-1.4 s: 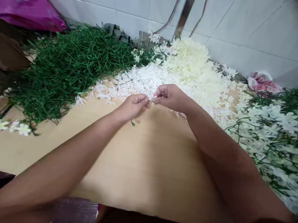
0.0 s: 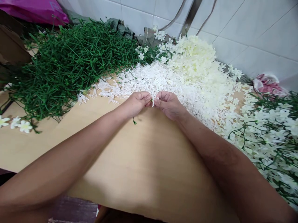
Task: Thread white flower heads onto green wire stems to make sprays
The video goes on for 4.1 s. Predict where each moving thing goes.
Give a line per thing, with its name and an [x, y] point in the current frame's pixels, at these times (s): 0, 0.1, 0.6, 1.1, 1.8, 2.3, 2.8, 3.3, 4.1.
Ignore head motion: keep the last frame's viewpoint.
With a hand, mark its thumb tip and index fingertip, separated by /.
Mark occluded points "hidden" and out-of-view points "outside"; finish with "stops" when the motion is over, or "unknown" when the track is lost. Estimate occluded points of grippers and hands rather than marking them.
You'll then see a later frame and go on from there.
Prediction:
green wire stem: [134, 120] [135, 120] [138, 123] [157, 91] [160, 94] [154, 114] [152, 131] [156, 129] [156, 129]
white flower head: [154, 100] [154, 99] [153, 99] [173, 91] [178, 90] [177, 119] [166, 146] [178, 138] [178, 138]
left hand: [154, 98]/[148, 105] [153, 98]/[148, 105] [151, 99]/[148, 104] [156, 90]/[157, 89] [155, 102]/[161, 104] [159, 91]/[154, 102] [163, 118]/[162, 122] [158, 105]/[158, 104] [158, 101]/[159, 101]
right hand: [152, 103]/[156, 101] [152, 103]/[156, 101] [148, 101]/[155, 101] [166, 88]/[175, 88] [173, 83]/[179, 89] [174, 102]/[169, 104] [195, 80]/[201, 80] [197, 81]/[190, 81] [185, 76]/[188, 81]

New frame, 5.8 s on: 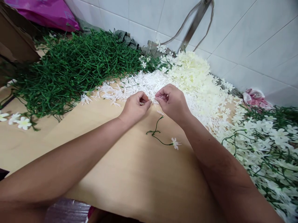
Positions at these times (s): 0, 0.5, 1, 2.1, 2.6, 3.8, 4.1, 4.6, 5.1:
green wire stem: [154, 133] [154, 133] [154, 133] [156, 135] [154, 138] [142, 126] stops
white flower head: [176, 143] [176, 143] [176, 143] [173, 140] [166, 147] [150, 132] stops
white flower head: [153, 100] [152, 101] [154, 101] [165, 106] [164, 106] [162, 106] [160, 107] [156, 111] [155, 111]
left hand: [150, 101]/[147, 102] [151, 103]/[148, 104] [151, 104]/[152, 102] [158, 124]/[155, 123] [160, 124]/[159, 124] [157, 105]/[154, 112] [156, 106]/[155, 112] [154, 108]/[150, 112] [153, 109]/[152, 113]
right hand: [157, 98]/[156, 99] [156, 100]/[155, 100] [157, 100]/[154, 100] [164, 106]/[166, 106] [164, 106]/[168, 106] [162, 107]/[164, 107] [158, 109]/[163, 108] [152, 115]/[159, 112] [153, 116]/[158, 113]

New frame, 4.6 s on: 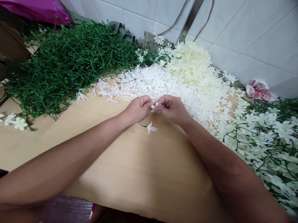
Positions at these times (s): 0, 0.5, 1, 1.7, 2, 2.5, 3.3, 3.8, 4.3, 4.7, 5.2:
white flower head: [151, 128] [149, 129] [143, 133] [145, 133] [148, 130] [146, 128] [146, 132] [152, 129] hidden hidden hidden
white flower head: [155, 107] [153, 107] [155, 106] [154, 110] [154, 107] [154, 107] [153, 110] [160, 104] hidden hidden hidden
left hand: [152, 104]/[148, 109] [152, 105]/[150, 110] [155, 103]/[151, 111] [153, 107]/[149, 115] [153, 105]/[148, 113] [156, 102]/[149, 110] [153, 104]/[150, 112] [156, 94]/[154, 106] [155, 102]/[157, 110] [153, 104]/[153, 110] [152, 90]/[151, 93]
right hand: [150, 111]/[158, 108] [151, 113]/[157, 109] [154, 108]/[159, 107] [150, 116]/[157, 111] [149, 112]/[157, 109] [155, 107]/[155, 107] [151, 110]/[158, 110] [161, 105]/[167, 102] [214, 40]/[215, 45] [136, 82]/[133, 80] [149, 97]/[154, 102]

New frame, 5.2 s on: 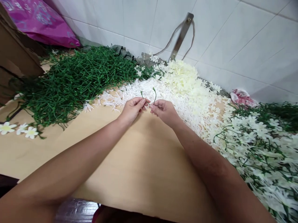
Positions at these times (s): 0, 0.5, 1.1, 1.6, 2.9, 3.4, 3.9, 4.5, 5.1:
green wire stem: [150, 102] [152, 117] [151, 128] [149, 129] [150, 131] stops
left hand: [150, 100]/[150, 103] [161, 114]/[153, 113] [158, 118]/[157, 122] [157, 119]/[156, 124] [149, 104]/[146, 103] [148, 104]/[145, 104] [149, 103]/[145, 105] [148, 105]/[144, 101] [150, 107]/[148, 103]
right hand: [148, 106]/[152, 110] [165, 102]/[164, 99] [187, 88]/[186, 88] [187, 87]/[182, 87] [156, 97]/[156, 100] [157, 98]/[157, 99] [153, 98]/[157, 100] [155, 104]/[155, 106] [152, 104]/[153, 106]

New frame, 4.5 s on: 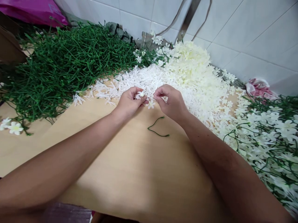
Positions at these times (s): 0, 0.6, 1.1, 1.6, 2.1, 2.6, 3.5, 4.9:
white flower head: [141, 94] [144, 96] [145, 96] [143, 97] [143, 98] [145, 99] [149, 99] [153, 97]
left hand: [148, 97]/[143, 92] [150, 99]/[147, 94] [151, 101]/[148, 95] [149, 99]/[148, 94] [150, 100]/[149, 95] [151, 103]/[152, 95] [146, 97]/[145, 97] [152, 100]/[149, 98]
right hand: [156, 96]/[156, 99] [152, 96]/[154, 99] [154, 97]/[152, 101] [152, 98]/[153, 100] [149, 98]/[152, 99] [147, 98]/[153, 97] [151, 99]/[153, 99] [150, 100]/[153, 93]

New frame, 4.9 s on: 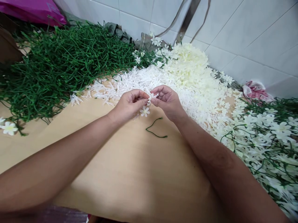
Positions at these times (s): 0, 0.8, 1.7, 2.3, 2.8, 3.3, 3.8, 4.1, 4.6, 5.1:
green wire stem: [148, 129] [148, 129] [147, 128] [135, 117] [144, 129] [143, 131] [143, 132] [142, 132] [141, 131] [154, 119]
white flower head: [151, 98] [148, 101] [158, 96] [155, 105] [162, 112] [159, 114] [156, 117] [155, 118] [152, 119] [166, 119]
left hand: [150, 101]/[147, 99] [152, 101]/[146, 101] [145, 117]/[149, 112] [141, 100]/[144, 102] [160, 113]/[149, 118] [163, 117]/[153, 119] [162, 114]/[151, 121] [161, 117]/[148, 123] [157, 118]/[148, 124] [151, 132]/[152, 124]
right hand: [148, 101]/[151, 94] [145, 105]/[149, 100] [159, 94]/[162, 94] [156, 107]/[158, 105] [164, 114]/[164, 112] [161, 115]/[160, 115] [154, 119]/[159, 119] [151, 121]/[157, 119] [148, 121]/[155, 120] [167, 118]/[168, 119]

